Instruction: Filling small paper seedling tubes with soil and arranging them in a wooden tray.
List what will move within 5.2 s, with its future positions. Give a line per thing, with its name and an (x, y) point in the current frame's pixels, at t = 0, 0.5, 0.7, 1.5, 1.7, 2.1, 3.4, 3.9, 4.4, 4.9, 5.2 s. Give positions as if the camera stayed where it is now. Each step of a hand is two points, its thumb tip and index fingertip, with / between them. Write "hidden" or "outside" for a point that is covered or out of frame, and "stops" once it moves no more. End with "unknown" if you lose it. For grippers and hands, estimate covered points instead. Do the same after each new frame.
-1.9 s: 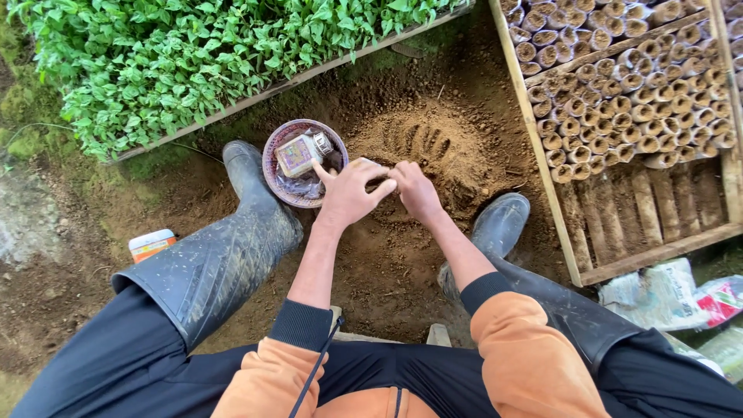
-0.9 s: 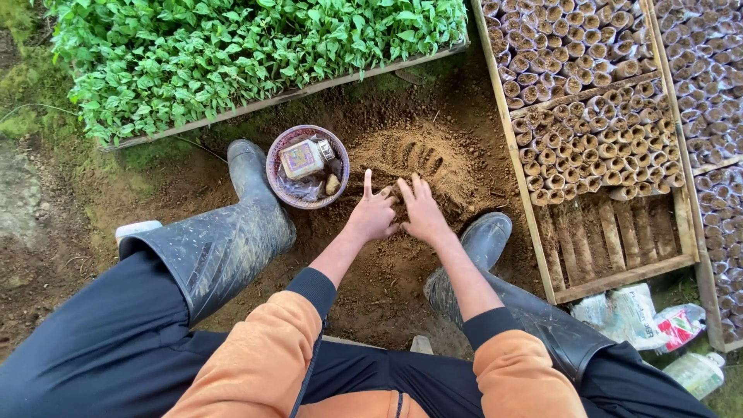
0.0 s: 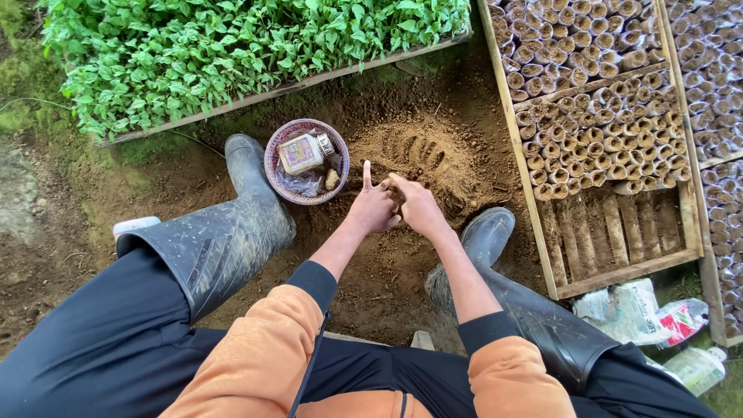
small translucent seedling tube: (390, 190) (398, 175) (396, 174) (380, 184) (385, 187) (387, 192) (388, 188) (389, 190) (390, 190) (395, 190) (398, 190)
left hand: (395, 215)/(392, 205) (400, 197)/(399, 192) (398, 199)/(399, 197) (380, 203)/(380, 201) (382, 211)/(383, 207) (379, 210)/(384, 203) (385, 210)/(388, 197) (385, 210)/(386, 203) (389, 211)/(389, 200) (391, 213)/(391, 204) (396, 216)/(397, 204)
right hand: (410, 202)/(390, 175) (373, 229)/(367, 222) (372, 220)/(368, 212) (388, 196)/(383, 181) (398, 189)/(391, 182) (396, 205)/(385, 176) (399, 200)/(391, 173) (400, 220)/(395, 185) (399, 197)/(390, 187) (409, 208)/(402, 190) (407, 189)/(404, 179)

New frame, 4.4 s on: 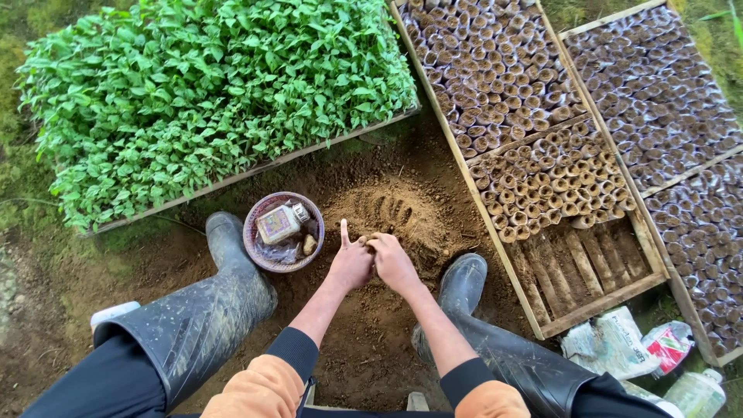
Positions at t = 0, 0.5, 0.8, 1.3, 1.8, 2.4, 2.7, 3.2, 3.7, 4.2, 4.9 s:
small translucent seedling tube: (368, 245) (373, 244) (376, 244) (377, 247) (380, 251) (364, 241) (355, 238) (364, 234) (371, 232) (367, 233) (357, 231)
left hand: (369, 265)/(368, 254) (371, 267)/(371, 258) (377, 270)/(377, 258) (378, 270)/(375, 260) (376, 251)/(376, 254) (358, 223)/(371, 230) (352, 220)/(363, 222) (358, 224)/(370, 227) (368, 221)/(377, 225) (365, 221)/(376, 225) (355, 218)/(362, 224)
right hand: (377, 251)/(367, 243) (388, 260)/(379, 243) (384, 242)/(380, 233) (384, 254)/(377, 246) (384, 248)/(381, 247) (370, 246)/(370, 236) (375, 264)/(373, 238) (381, 233)/(379, 227) (366, 246)/(372, 226) (364, 247)/(366, 227) (372, 240)/(373, 222)

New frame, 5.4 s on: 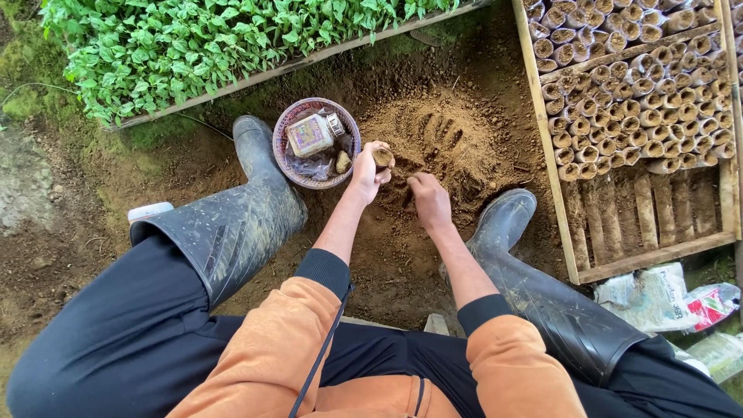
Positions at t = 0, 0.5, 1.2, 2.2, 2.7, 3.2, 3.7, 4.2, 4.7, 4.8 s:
small translucent seedling tube: (382, 159) (406, 165) (401, 162) (398, 162) (400, 165) (399, 170) (577, 146) (616, 180) (630, 163) (631, 162)
left hand: (378, 143)/(386, 147) (407, 149)/(414, 156) (400, 151)/(411, 154) (396, 151)/(406, 153) (397, 152)/(405, 159) (390, 156)/(408, 169) (426, 240)/(439, 205) (409, 259)/(424, 218) stops
right hand: (414, 185)/(409, 178) (405, 175)/(415, 152) (398, 179)/(401, 155) (395, 180)/(402, 154) (396, 183)/(398, 161) (400, 188)/(404, 166) (571, 159)/(575, 148) (602, 179)/(619, 173) (616, 162)/(645, 158) (618, 160)/(643, 160)

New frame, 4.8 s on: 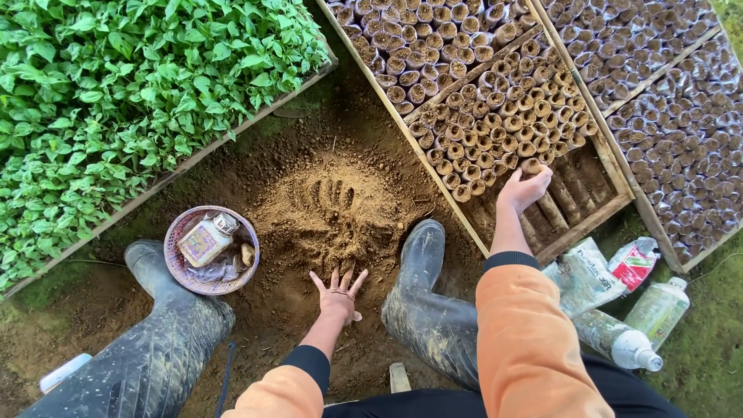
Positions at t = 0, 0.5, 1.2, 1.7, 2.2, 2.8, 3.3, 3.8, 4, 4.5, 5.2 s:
small translucent seedling tube: hidden hidden hidden hidden hidden (257, 239) (309, 225) (338, 222) (343, 218) (339, 219) (334, 234)
left hand: (359, 318)/(362, 273) (361, 319)/(363, 276) (386, 286)/(380, 273) (263, 271)/(267, 266) (240, 264)/(245, 251) (232, 254)/(241, 242) (295, 226)/(293, 212) (313, 204)/(317, 195) (323, 212)/(323, 197) (317, 226)/(292, 185) (327, 233)/(312, 196)
right hand: (520, 169)/(539, 165) (522, 164)/(535, 159) (389, 202)/(381, 193) (313, 261)/(302, 254) (264, 242)/(266, 239) (273, 228)/(275, 226) (321, 230)/(321, 211) (346, 221)/(345, 222) (353, 216)/(352, 215) (346, 221)/(350, 216) (344, 230)/(343, 224)

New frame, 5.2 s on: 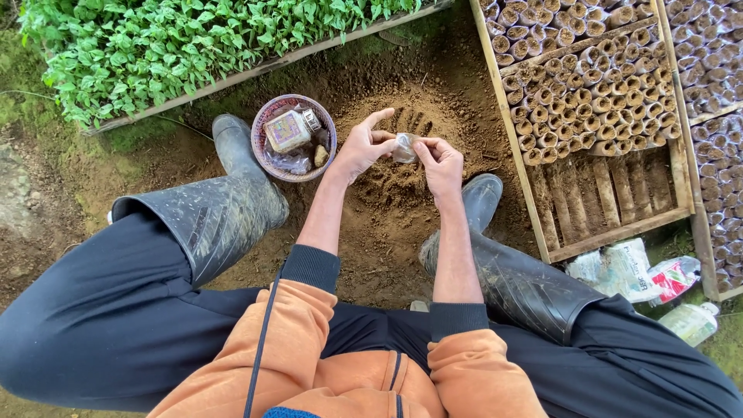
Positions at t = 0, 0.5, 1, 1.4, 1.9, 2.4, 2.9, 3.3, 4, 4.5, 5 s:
small translucent seedling tube: (403, 147) (406, 139) (399, 147) (398, 147) (401, 146) (399, 145) (400, 147) (399, 149) (409, 140) (422, 139) (418, 128)
left hand: (398, 144)/(392, 108) (398, 141)/(390, 109) (390, 143)/(394, 125) (390, 143)/(395, 114) (390, 138)/(393, 107) (389, 120)/(399, 117) (398, 142)/(395, 117) (396, 133)/(400, 126) (402, 132)/(401, 114) (406, 126)/(413, 111) (404, 119)/(398, 95)
right hand: (416, 143)/(415, 139) (398, 145)/(407, 145) (411, 149)/(409, 149) (413, 146)/(404, 143) (414, 145)/(413, 149) (411, 143)/(409, 145) (405, 142)/(403, 140) (408, 147)/(407, 140) (411, 145)/(419, 134) (405, 138)/(410, 132) (410, 135)/(407, 132)

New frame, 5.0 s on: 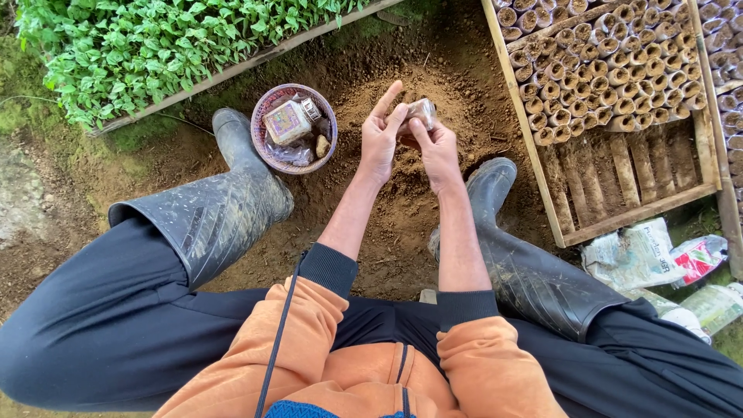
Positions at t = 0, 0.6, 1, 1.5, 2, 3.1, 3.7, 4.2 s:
small translucent seedling tube: (419, 114) (356, 91) (373, 134) (387, 159) (380, 157) (379, 159) (381, 160) (375, 164)
left hand: (404, 105)/(397, 80) (356, 88)/(331, 55) (380, 148)/(373, 141) (394, 186)/(389, 175) (392, 189)/(386, 178) (389, 187)/(382, 181) (390, 186)/(383, 182) (391, 193)/(380, 183)
right hand: (411, 122)/(408, 118) (358, 168)/(359, 129) (370, 145)/(366, 130) (391, 143)/(391, 128) (398, 179)/(393, 140) (403, 167)/(399, 139) (389, 171)/(378, 145) (396, 147)/(380, 132)

